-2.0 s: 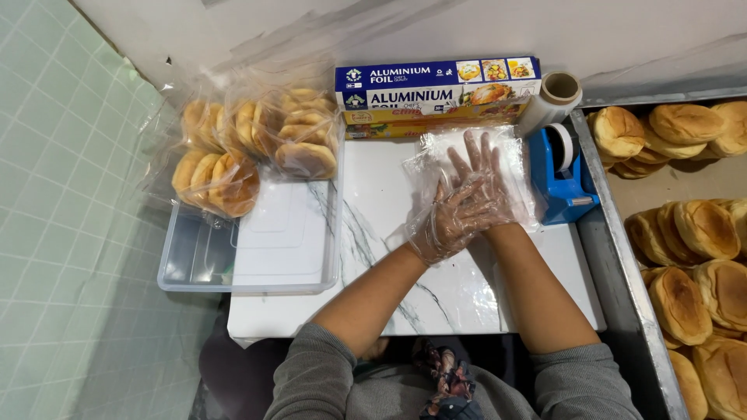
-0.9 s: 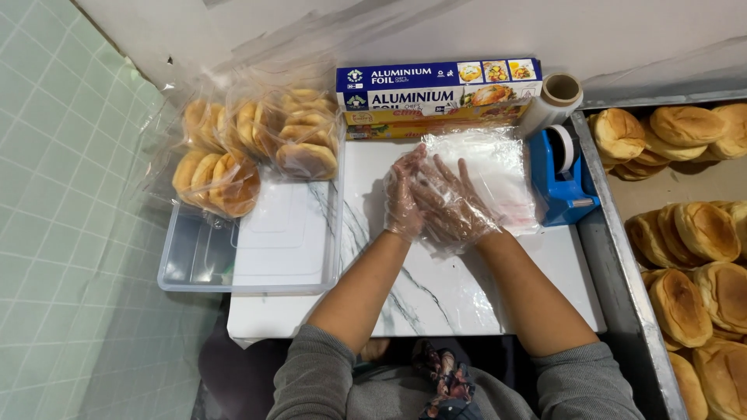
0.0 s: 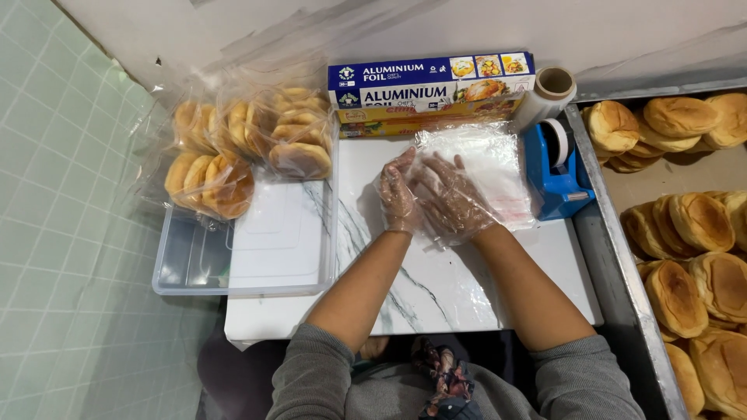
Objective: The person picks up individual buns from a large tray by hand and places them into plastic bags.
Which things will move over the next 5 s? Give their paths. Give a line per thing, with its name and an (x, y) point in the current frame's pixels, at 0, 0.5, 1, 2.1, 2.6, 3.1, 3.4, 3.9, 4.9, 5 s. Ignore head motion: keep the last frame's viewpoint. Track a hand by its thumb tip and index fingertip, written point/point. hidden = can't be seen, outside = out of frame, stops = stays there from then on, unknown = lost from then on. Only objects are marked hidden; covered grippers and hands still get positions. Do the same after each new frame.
golden round bun: hidden hidden hidden hidden outside (547, 118) (509, 155) (518, 163) (456, 171) (459, 170)
clear plastic bag: (441, 201) (423, 196) (420, 185) (411, 188) (409, 186) (415, 183) (415, 177) (414, 184) (437, 176) (442, 176)
left hand: (385, 167)/(411, 163) (359, 172)/(378, 167) (346, 166)/(356, 174) (341, 180)/(366, 163) (339, 181)/(366, 164) (342, 182)/(364, 167) (342, 181)/(362, 167) (339, 182)/(360, 166) (398, 163)/(389, 144) (410, 167)/(391, 142)
right hand: (419, 200)/(411, 170) (409, 199)/(394, 181) (442, 213)/(422, 201) unknown

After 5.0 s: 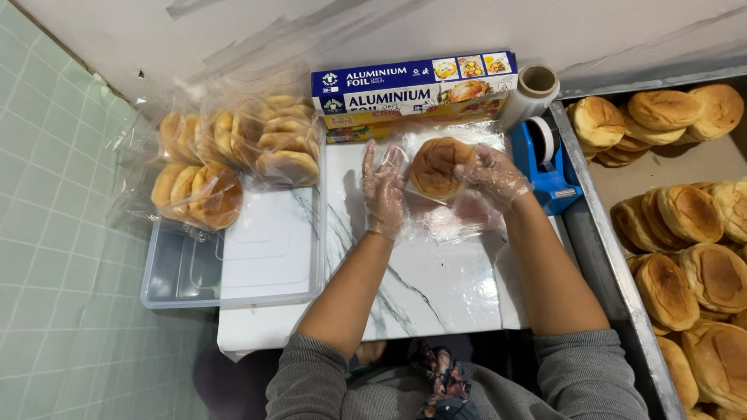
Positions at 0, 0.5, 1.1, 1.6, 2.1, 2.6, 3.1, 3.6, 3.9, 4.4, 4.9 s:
golden round bun: (442, 168) (450, 145) (438, 157) (433, 157) (450, 142) (450, 181) (439, 184) (434, 181) (416, 166) (400, 159) (428, 165)
clear plastic bag: (425, 175) (442, 151) (439, 155) (437, 156) (453, 148) (465, 187) (461, 189) (457, 187) (440, 158) (420, 149) (435, 150)
left hand: (393, 168)/(374, 143) (412, 177)/(384, 138) (389, 163)/(388, 144) (392, 166)/(390, 149) (419, 181)/(404, 141) (435, 183)/(431, 156) (431, 171)/(431, 171) (418, 168)/(428, 162) (394, 162)/(399, 151) (376, 158)/(382, 148) (396, 164)/(400, 155)
right hand: (458, 171)/(458, 154) (456, 161)/(461, 138) (453, 176)/(457, 144) (445, 175)/(453, 148) (486, 125)/(472, 134) (468, 176)/(465, 151) (458, 179)/(459, 157) (457, 176)/(455, 155) (515, 129)/(488, 142) (474, 153)/(468, 137) (433, 175)/(446, 163)

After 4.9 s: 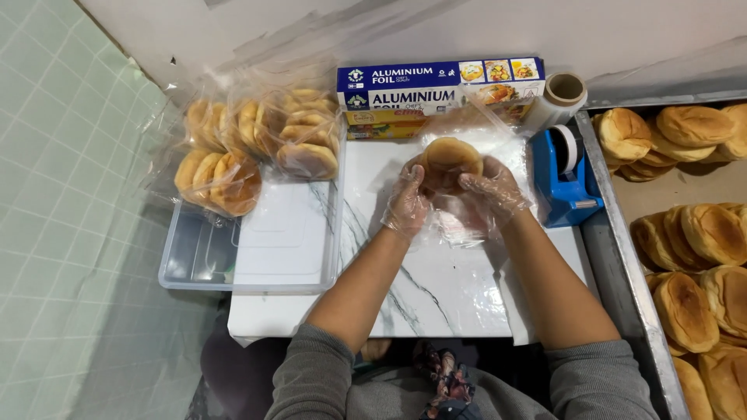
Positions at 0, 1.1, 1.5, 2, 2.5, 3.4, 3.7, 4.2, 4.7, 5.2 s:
golden round bun: (451, 166) (462, 185) (462, 185) (452, 187) (246, 202) (254, 184) stops
clear plastic bag: (459, 152) (464, 178) (469, 177) (454, 171) (240, 188) (248, 175) stops
left hand: (418, 163)/(422, 154) (438, 168)/(433, 156) (451, 192)/(434, 144) (441, 195)/(408, 139) (246, 206)/(218, 213) (248, 178)/(214, 170) (279, 209)/(275, 207) (276, 199)/(280, 179) (319, 170)/(305, 171) (327, 197)/(334, 169)
right hand: (456, 176)/(469, 165) (478, 188)/(477, 163) (478, 187)/(478, 162) (513, 145)/(505, 142) (497, 154)/(492, 150) (498, 153)/(494, 149) (498, 155)/(492, 150) (494, 158)/(490, 152) (490, 162)/(485, 155) (488, 163)/(484, 155)

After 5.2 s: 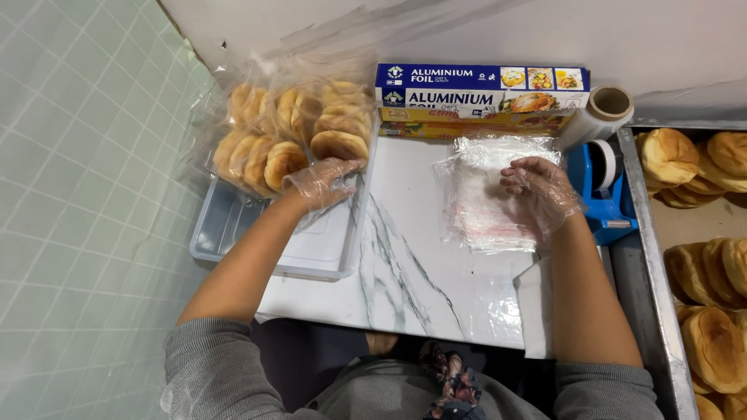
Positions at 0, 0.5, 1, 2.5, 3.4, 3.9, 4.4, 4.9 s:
clear plastic bag: (487, 195) (487, 195) (487, 195) (495, 193) (498, 195) (500, 195) (505, 188) (496, 188)
left hand: (353, 188)/(362, 162) (302, 193)/(308, 179) (323, 193)/(325, 189) (478, 203)/(480, 180) (462, 185)/(466, 160) (478, 180)/(472, 143) (468, 166)/(464, 158) (463, 161)/(460, 164)
right hand: (517, 171)/(513, 163) (517, 173)/(513, 164) (516, 172)/(512, 164) (498, 211)/(500, 190) (507, 198)/(511, 192) (547, 165)/(536, 167) (548, 167)/(547, 152) (524, 175)/(532, 163)

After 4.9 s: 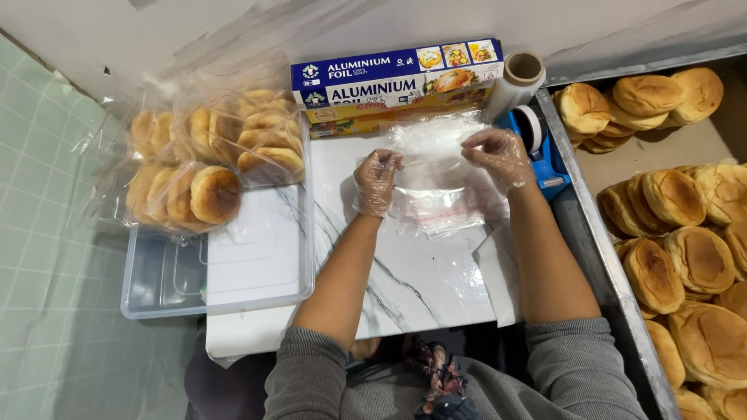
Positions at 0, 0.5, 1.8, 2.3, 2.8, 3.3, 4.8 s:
clear plastic bag: (437, 170) (437, 169) (432, 159) (433, 165) (434, 168) (435, 166) (424, 189)
left hand: (399, 150)/(397, 154) (399, 152)/(397, 155) (390, 146)/(382, 126) (396, 155)/(392, 137) (398, 156)/(389, 130) (394, 152)/(386, 125) (374, 148)/(382, 120)
right hand: (459, 154)/(464, 141) (451, 157)/(461, 145) (468, 131)/(457, 127) (448, 158)/(460, 150) (455, 149)/(456, 143) (454, 172)/(443, 127) (415, 218)/(385, 186)

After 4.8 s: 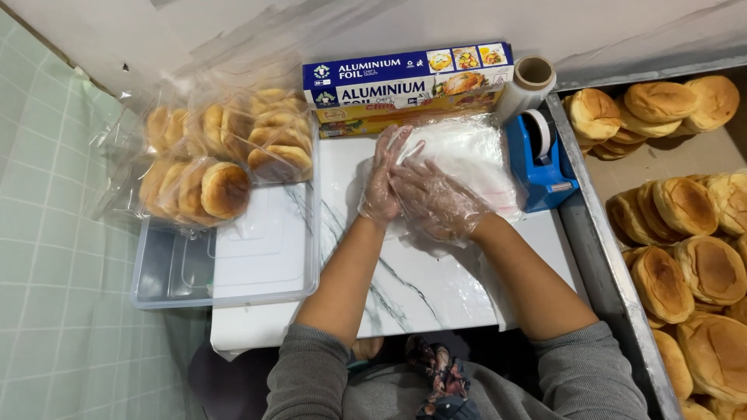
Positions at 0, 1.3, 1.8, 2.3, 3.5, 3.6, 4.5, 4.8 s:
clear plastic bag: (432, 192) (432, 194) (433, 193) (421, 191) (407, 178) stops
golden round bun: (686, 207) (686, 207) (686, 207) (686, 207) (686, 207) (686, 207) (706, 210) (711, 210)
left hand: (383, 150)/(392, 124) (377, 153)/(411, 141) (389, 151)/(414, 139) (360, 149)/(383, 148) (342, 160)/(359, 146) stops
right hand: (422, 221)/(393, 188) (403, 198)/(396, 160) (404, 193)/(401, 156) (412, 185)/(409, 151) (667, 37)/(651, 42) (648, 91)/(644, 82) (699, 220)/(689, 183) (696, 221)/(699, 179)

